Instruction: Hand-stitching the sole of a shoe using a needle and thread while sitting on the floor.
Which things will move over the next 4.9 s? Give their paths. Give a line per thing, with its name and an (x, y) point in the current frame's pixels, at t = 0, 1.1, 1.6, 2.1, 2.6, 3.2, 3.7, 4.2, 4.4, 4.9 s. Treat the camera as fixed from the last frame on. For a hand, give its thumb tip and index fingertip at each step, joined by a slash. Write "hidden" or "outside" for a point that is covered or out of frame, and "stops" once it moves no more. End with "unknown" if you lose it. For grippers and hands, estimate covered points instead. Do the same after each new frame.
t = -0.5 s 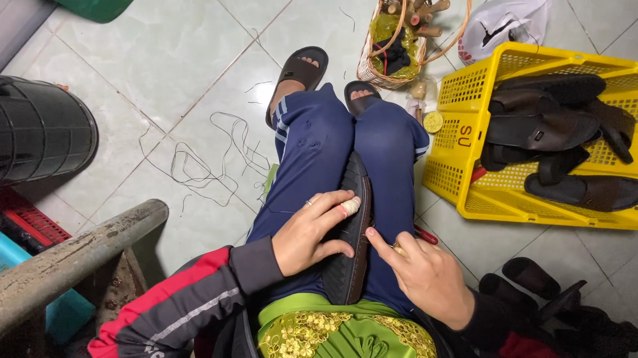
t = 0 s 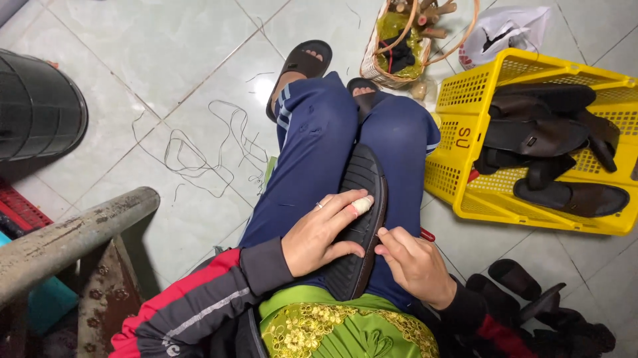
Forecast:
wooden-handled stitching awl: (397, 246) (408, 245) (401, 261) (491, 254) (404, 261) (410, 236) (399, 232) hidden hidden hidden
thin stitching thread: (289, 206) (293, 226) (306, 224) (377, 249) (372, 241) (323, 194) (294, 200) (322, 211) (333, 215) (357, 224)
left hand: (364, 255)/(368, 200) (375, 248)/(364, 226) (374, 252)/(380, 243) (368, 259)/(366, 236) (356, 214)/(372, 227) (287, 153)/(283, 162) (356, 247)/(360, 194) (365, 245)/(365, 190) (359, 241)/(339, 233) (354, 237)/(355, 212)
right hand: (381, 250)/(378, 230) (406, 257)/(383, 229) (400, 272)/(388, 252) (499, 250)/(484, 224) (389, 261)/(383, 254) (397, 247)/(385, 226) (396, 245)/(375, 223) (375, 236)/(377, 221) (379, 240)/(385, 229) (384, 247)/(381, 227)

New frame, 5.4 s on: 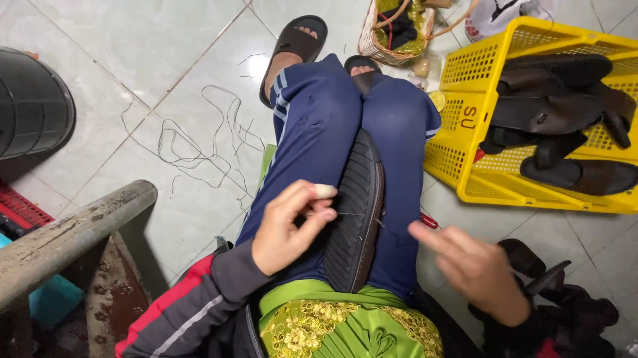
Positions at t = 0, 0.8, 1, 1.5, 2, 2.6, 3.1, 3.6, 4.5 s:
wooden-handled stitching awl: hidden (431, 249) (433, 244) (433, 241) (439, 231) (414, 236) (423, 242) (409, 243) (412, 253)
thin stitching thread: (349, 214) (361, 214) (346, 209) (345, 206) (332, 202) (339, 203) (304, 210) (356, 212) (378, 221)
left hand: (330, 212)/(334, 196) (332, 266)/(364, 223) unknown
right hand: (437, 256)/(413, 227) (415, 252)/(418, 222) (413, 243)/(413, 227) (417, 241)/(414, 229) (427, 234)/(422, 220) (394, 242)/(393, 237) (402, 238)/(401, 235) (406, 242)/(397, 231) (389, 251)/(382, 245)

